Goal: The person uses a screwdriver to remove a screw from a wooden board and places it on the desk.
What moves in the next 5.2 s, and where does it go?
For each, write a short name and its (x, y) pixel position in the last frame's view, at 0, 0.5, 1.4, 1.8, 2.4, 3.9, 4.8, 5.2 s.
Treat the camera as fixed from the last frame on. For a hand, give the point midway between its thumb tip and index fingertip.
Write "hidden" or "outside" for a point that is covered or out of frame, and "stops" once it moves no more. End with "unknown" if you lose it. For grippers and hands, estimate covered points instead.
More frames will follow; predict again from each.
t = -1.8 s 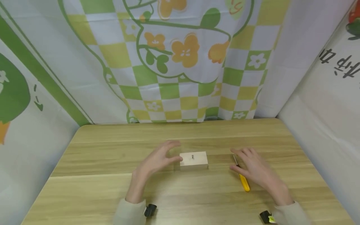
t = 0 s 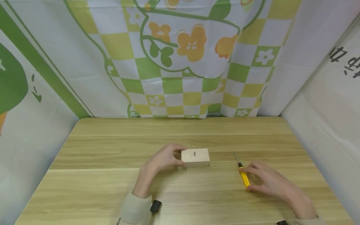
yellow-handled screwdriver: (242, 172) (243, 172) (241, 169) (240, 168) (239, 162) (210, 143) (198, 141) (198, 140)
right hand: (236, 177) (237, 181) (234, 177) (232, 168) (231, 161) (203, 140) (191, 138) (190, 136)

